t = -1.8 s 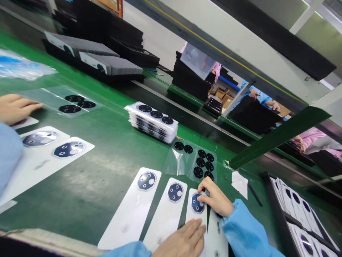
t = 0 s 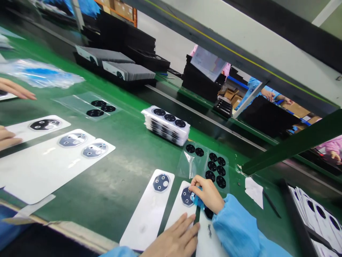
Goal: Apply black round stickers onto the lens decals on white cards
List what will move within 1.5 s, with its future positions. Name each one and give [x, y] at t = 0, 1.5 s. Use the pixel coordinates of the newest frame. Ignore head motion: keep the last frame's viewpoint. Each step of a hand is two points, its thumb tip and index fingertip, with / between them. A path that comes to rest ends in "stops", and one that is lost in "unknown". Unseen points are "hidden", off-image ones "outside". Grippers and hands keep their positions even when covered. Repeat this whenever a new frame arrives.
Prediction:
blue round protective film: [198, 202] [155, 229]
blue round protective film: [188, 196] [176, 189]
left hand: [196, 254]/[201, 237] [160, 219]/[156, 230]
right hand: [190, 187]/[192, 190] [166, 178]/[168, 177]

